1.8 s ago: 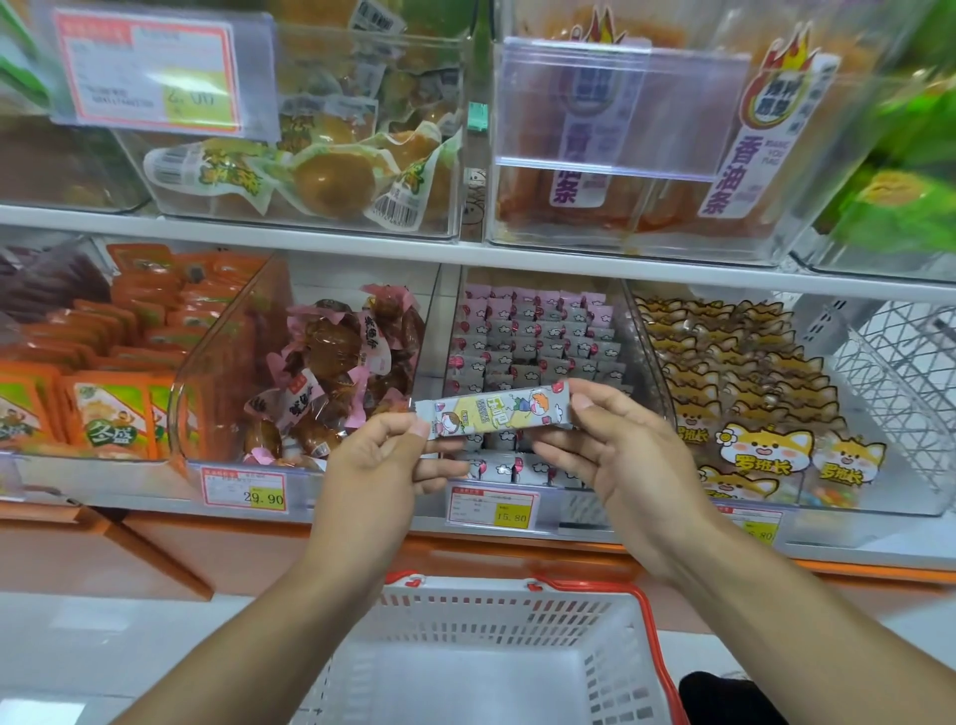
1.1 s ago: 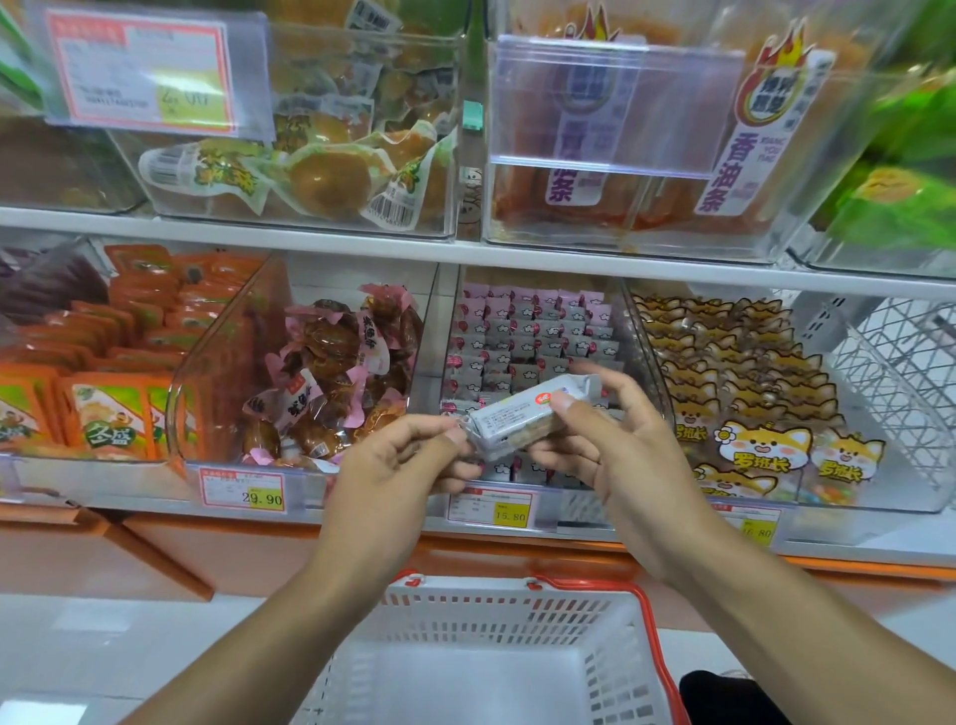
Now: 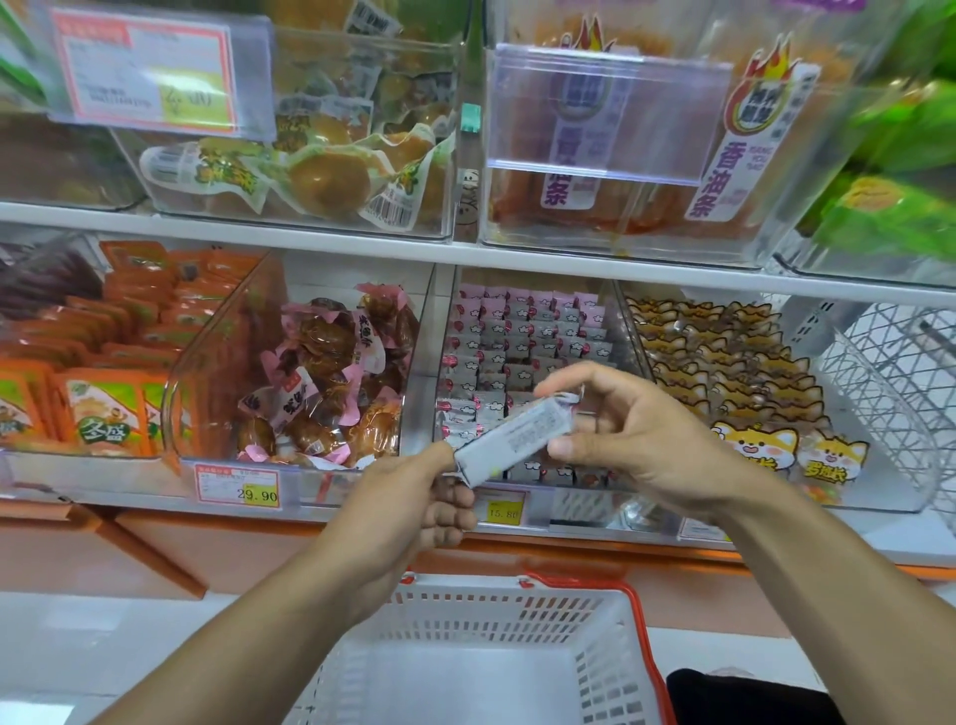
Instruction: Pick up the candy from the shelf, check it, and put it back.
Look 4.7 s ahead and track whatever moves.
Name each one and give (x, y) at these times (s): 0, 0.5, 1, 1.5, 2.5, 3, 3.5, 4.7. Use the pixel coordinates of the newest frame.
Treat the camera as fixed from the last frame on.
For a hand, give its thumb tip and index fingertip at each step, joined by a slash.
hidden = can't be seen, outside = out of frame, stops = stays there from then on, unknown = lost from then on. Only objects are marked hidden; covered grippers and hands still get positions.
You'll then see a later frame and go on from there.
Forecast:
silver cartoon-wrapped candy bar: (514, 439) (545, 329) hidden hidden hidden hidden hidden hidden
left hand: (456, 453)/(488, 475) (520, 498)/(525, 467) (522, 508)/(527, 467) (520, 515)/(527, 482) (435, 416)/(453, 423) (423, 419)/(440, 430) (437, 408)/(446, 416) (446, 433)/(462, 436)
right hand: (552, 449)/(536, 394) (555, 344)/(570, 310) (554, 379)/(528, 350) (578, 368)/(557, 367) (578, 399)/(565, 396) (521, 438)/(532, 374) (563, 387)/(535, 393) (566, 382)/(544, 387)

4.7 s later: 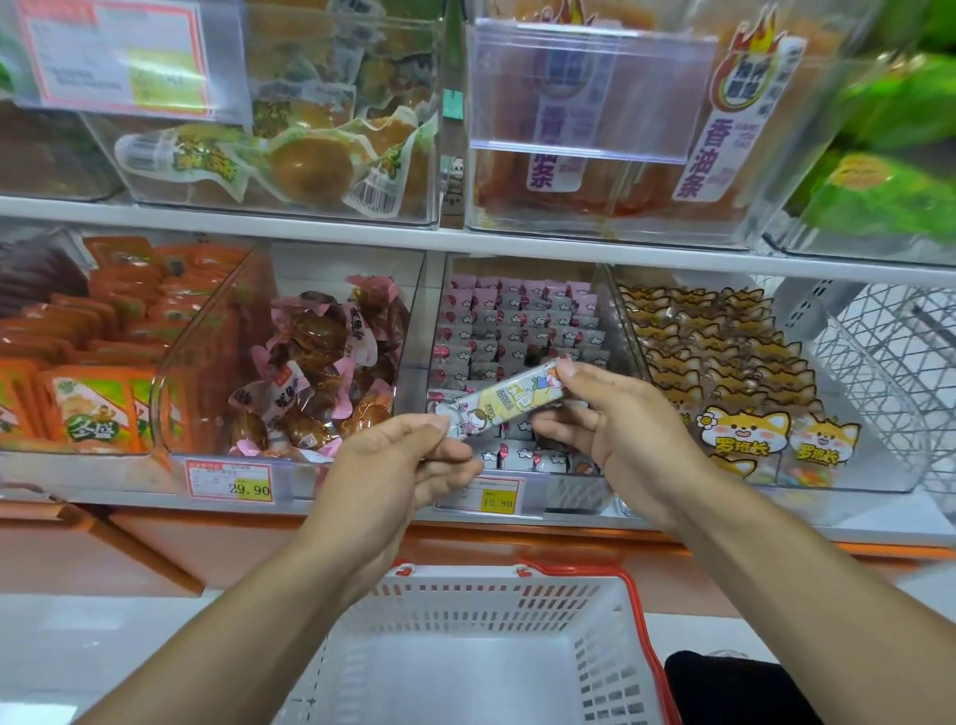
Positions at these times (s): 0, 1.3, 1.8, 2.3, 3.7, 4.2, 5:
silver cartoon-wrapped candy bar: hidden hidden (588, 304) (497, 383) (484, 387) (495, 390) (495, 381)
left hand: (438, 423)/(454, 426) (518, 501)/(528, 454) (504, 476)/(515, 436) (432, 385)/(442, 398) (405, 392)/(436, 410) (424, 396)/(429, 404) (418, 403)/(435, 419)
right hand: (557, 369)/(535, 375) (602, 364)/(588, 359) (635, 283)/(632, 287) (559, 369)/(548, 372) (545, 375)/(536, 382) (553, 381)/(556, 376) (560, 366)/(548, 357)

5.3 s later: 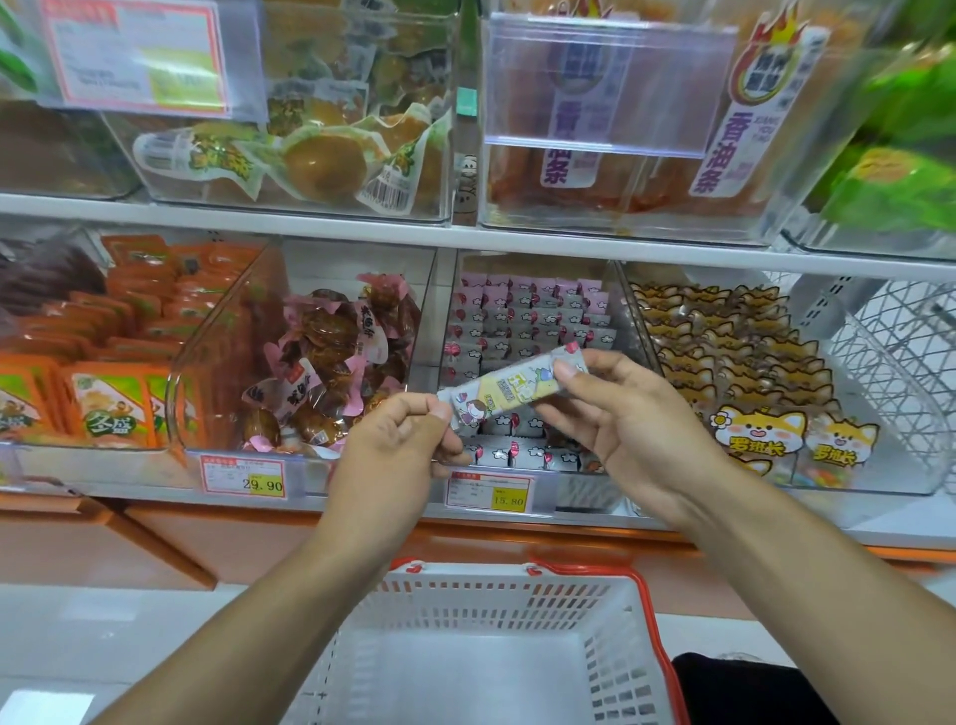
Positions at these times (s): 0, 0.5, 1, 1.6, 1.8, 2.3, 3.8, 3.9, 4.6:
silver cartoon-wrapped candy bar: (512, 386) (600, 329) hidden hidden hidden hidden hidden hidden hidden
silver cartoon-wrapped candy bar: hidden hidden hidden (583, 348) (518, 396) (498, 400) (483, 394) (481, 406) (497, 395)
left hand: (439, 405)/(456, 413) (527, 497)/(536, 455) (533, 506)/(542, 477) (506, 440)/(495, 403) (465, 412)/(460, 392) (420, 407)/(434, 404) (403, 406)/(410, 395) (401, 410)/(407, 386) (425, 401)/(433, 389)
right hand: (561, 368)/(564, 363) (609, 328)/(624, 322) (634, 370)/(613, 350) (649, 317)/(643, 324) (586, 368)/(570, 376) (576, 365)/(558, 383) (549, 384)/(542, 368) (545, 380)/(519, 364) (557, 382)/(543, 384)

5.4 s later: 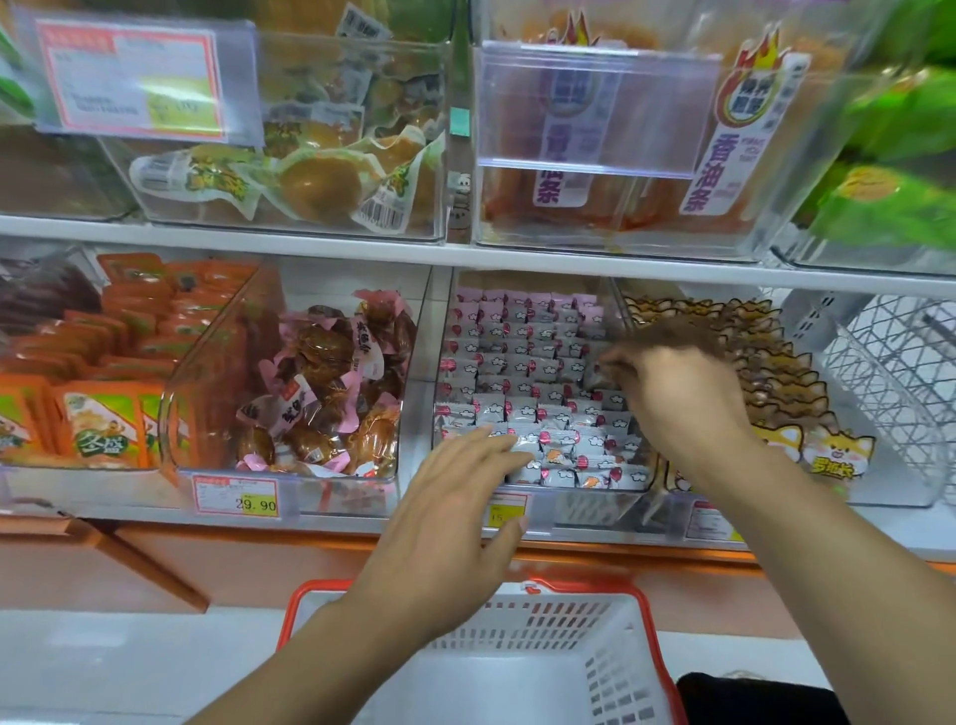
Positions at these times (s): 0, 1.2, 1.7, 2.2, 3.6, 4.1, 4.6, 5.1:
silver cartoon-wrapped candy bar: hidden (581, 375) (496, 412) (486, 430) (493, 422) (610, 320) (604, 337) hidden
left hand: (534, 514)/(540, 443) (494, 439)/(489, 405) (418, 415)/(430, 418) (394, 417)/(412, 421) (438, 444)/(449, 449) (534, 498)/(537, 453) (532, 512)/(536, 453) (535, 518)/(538, 466)
right hand: (614, 358)/(597, 352) (646, 352)/(640, 356) (564, 401)/(555, 403) (505, 440)/(510, 400) (538, 441)/(542, 390) (609, 332)/(618, 309) (612, 347)/(600, 323) (603, 348)/(583, 317)

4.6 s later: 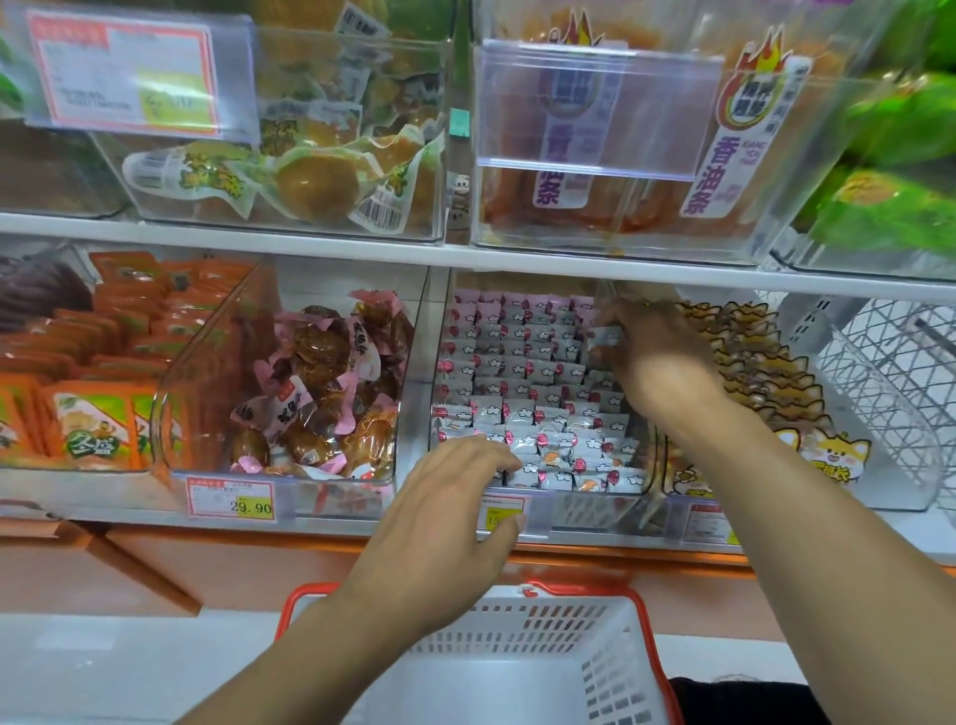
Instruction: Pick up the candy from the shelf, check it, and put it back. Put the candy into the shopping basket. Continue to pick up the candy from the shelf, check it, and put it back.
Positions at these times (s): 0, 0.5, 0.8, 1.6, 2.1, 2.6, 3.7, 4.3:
silver cartoon-wrapped candy bar: hidden hidden hidden (425, 494) (458, 482) outside hidden outside
left hand: (530, 516)/(534, 456) (533, 522)/(536, 469) (526, 520)/(533, 472) (498, 480)/(492, 435) (462, 488)/(457, 464) (429, 668)/(406, 686) (423, 671)/(436, 674) (501, 490)/(516, 446)
right hand: (609, 349)/(598, 325) (601, 351)/(581, 319) (587, 330)/(575, 342) (496, 450)/(480, 439) (487, 465)/(508, 439) (437, 721)/(464, 715) (438, 688)/(435, 702) (580, 374)/(556, 362)

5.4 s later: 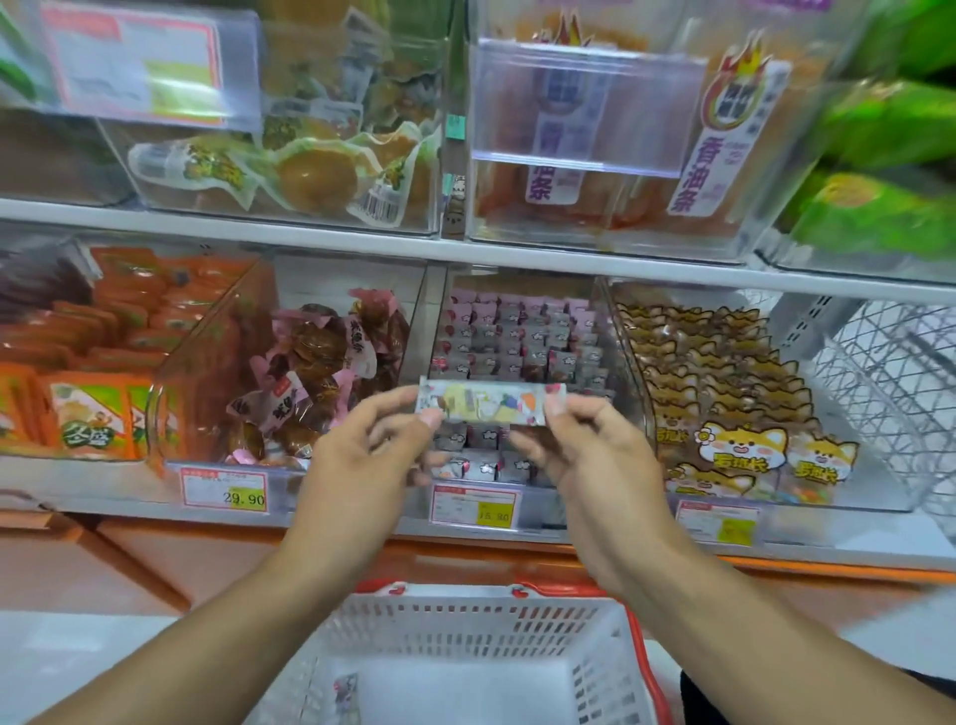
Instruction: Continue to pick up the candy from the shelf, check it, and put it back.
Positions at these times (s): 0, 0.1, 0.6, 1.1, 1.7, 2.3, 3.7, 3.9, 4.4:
silver cartoon-wrapped candy bar: (490, 402) (486, 420) (469, 436) (477, 450) (456, 451) (482, 426) (562, 310) (564, 321) (542, 332)
left hand: (430, 409)/(433, 395) (414, 414)/(426, 420) (395, 430)/(397, 444) (397, 448)/(422, 431) (375, 448)/(387, 474) (424, 452)/(429, 471) (519, 524)/(521, 432) stops
right hand: (551, 403)/(539, 407) (551, 419)/(541, 425) (523, 454)/(527, 393) (514, 447)/(506, 422) (495, 482)/(496, 414) (522, 423)/(504, 421) (561, 321)/(558, 294) (581, 333)/(564, 312) (551, 342)/(537, 319)

